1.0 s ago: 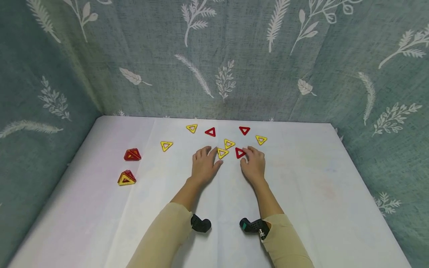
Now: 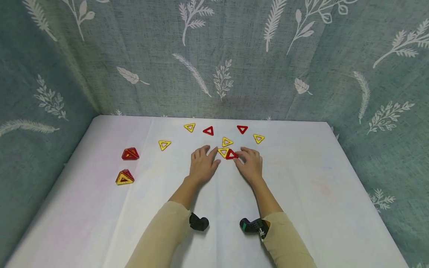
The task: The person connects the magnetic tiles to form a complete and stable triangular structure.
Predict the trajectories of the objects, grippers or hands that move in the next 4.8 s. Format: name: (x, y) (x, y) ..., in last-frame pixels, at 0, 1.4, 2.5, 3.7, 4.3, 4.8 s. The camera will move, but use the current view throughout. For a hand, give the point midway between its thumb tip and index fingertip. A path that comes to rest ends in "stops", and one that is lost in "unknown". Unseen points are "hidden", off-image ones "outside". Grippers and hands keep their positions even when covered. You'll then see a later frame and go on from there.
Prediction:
left hand: (213, 154) (218, 151) (217, 154) (167, 156) (158, 148) (161, 145)

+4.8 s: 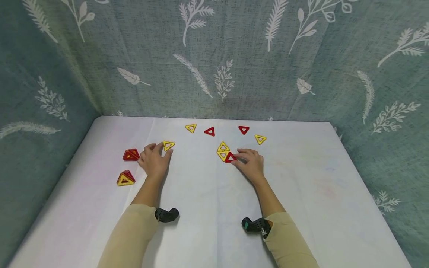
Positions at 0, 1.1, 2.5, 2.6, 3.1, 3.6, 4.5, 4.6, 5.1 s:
red triangular magnetic tile: (231, 158) (231, 158) (231, 158) (231, 158) (229, 160) (231, 165) (224, 175) (224, 176) (222, 182)
yellow triangular magnetic tile: (223, 155) (223, 155) (223, 155) (223, 155) (222, 156) (223, 162) (218, 171) (216, 172) (215, 178)
yellow triangular magnetic tile: (223, 147) (223, 147) (223, 147) (223, 147) (222, 149) (223, 154) (218, 162) (217, 163) (214, 169)
yellow triangular magnetic tile: (168, 145) (185, 151) (213, 160) (216, 158) (215, 160) (216, 166) (209, 175) (209, 176) (207, 183)
left hand: (162, 146) (175, 153) (201, 162) (203, 163) (207, 162) (207, 167) (207, 172) (208, 173) (206, 180)
right hand: (228, 157) (228, 157) (227, 157) (227, 157) (226, 159) (226, 165) (221, 175) (221, 176) (220, 182)

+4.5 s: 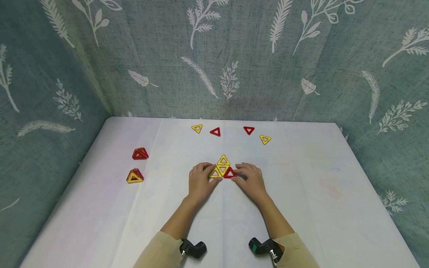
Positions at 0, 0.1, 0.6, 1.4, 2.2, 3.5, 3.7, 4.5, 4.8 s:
red triangular magnetic tile: (230, 173) (229, 175) (228, 180) stops
yellow triangular magnetic tile: (223, 170) (222, 171) (220, 177) stops
yellow triangular magnetic tile: (223, 161) (223, 162) (220, 167) stops
yellow triangular magnetic tile: (215, 173) (215, 175) (213, 181) (215, 183) stops
left hand: (213, 171) (213, 172) (212, 178) (208, 183) stops
right hand: (227, 173) (226, 175) (226, 180) (226, 182) (227, 184) (227, 185) (226, 183) stops

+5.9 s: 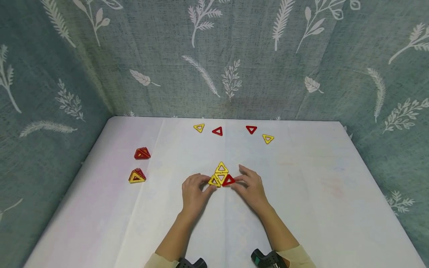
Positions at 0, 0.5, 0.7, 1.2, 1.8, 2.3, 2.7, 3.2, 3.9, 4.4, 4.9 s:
red triangular magnetic tile: (229, 181) (228, 179) (228, 179) (226, 179) (220, 179) stops
yellow triangular magnetic tile: (221, 168) (221, 168) (222, 168) (222, 168) (224, 169) (230, 174) (227, 178) (228, 181) (230, 183) (230, 180) (229, 180)
yellow triangular magnetic tile: (214, 181) (217, 180) (219, 179) (219, 179) (223, 180) (222, 181) (221, 183) (221, 185) (218, 184) stops

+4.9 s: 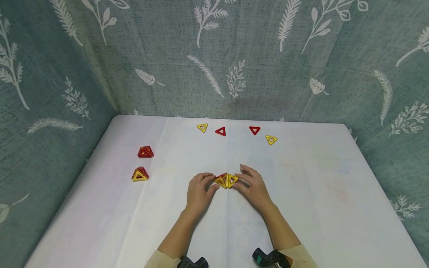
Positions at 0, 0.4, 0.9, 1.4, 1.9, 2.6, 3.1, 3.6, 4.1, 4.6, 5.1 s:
red triangular magnetic tile: (223, 177) (222, 178) (223, 178) (224, 179) (222, 179) (222, 179) (222, 178) (214, 176) (206, 174) (203, 176) (197, 175)
yellow triangular magnetic tile: (224, 181) (225, 182) (225, 182) (225, 182) (224, 182) (224, 182) (224, 182) (216, 178) (207, 176) (204, 178) (198, 178)
yellow triangular magnetic tile: (231, 180) (230, 179) (229, 180) (228, 180) (226, 180) (226, 180) (226, 179) (218, 176) (209, 174) (206, 176) (200, 176)
yellow triangular magnetic tile: (221, 182) (224, 183) (224, 183) (225, 183) (224, 183) (224, 183) (224, 182) (216, 179) (207, 177) (203, 179) (197, 179)
left hand: (212, 181) (213, 184) (213, 184) (214, 184) (214, 183) (214, 183) (213, 184) (205, 180) (196, 179) (193, 182) (187, 181)
right hand: (228, 181) (227, 181) (226, 183) (224, 183) (223, 183) (222, 182) (223, 182) (214, 179) (206, 176) (203, 178) (197, 179)

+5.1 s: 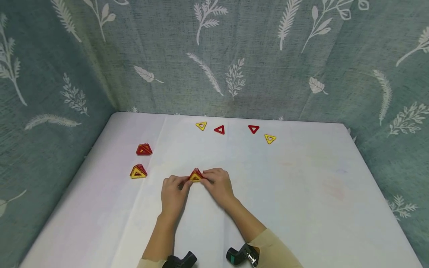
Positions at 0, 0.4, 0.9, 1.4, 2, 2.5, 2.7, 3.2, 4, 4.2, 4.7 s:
red triangular magnetic tile: (195, 173) (186, 170) (179, 163) (175, 158) (171, 152) (166, 150) stops
yellow triangular magnetic tile: (196, 176) (188, 173) (180, 165) (175, 160) (171, 154) (166, 152) stops
yellow triangular magnetic tile: (198, 174) (190, 171) (182, 164) (177, 159) (173, 153) (168, 151) stops
yellow triangular magnetic tile: (195, 177) (186, 174) (179, 166) (174, 161) (170, 155) (164, 153) stops
left hand: (185, 179) (176, 175) (169, 169) (164, 162) (160, 157) (158, 154) (158, 154) (159, 158) (166, 165) (169, 167) (187, 163)
right hand: (195, 177) (187, 173) (180, 166) (176, 163) (172, 156) (168, 155) (167, 155) (172, 157) (193, 162) (200, 162) (215, 154)

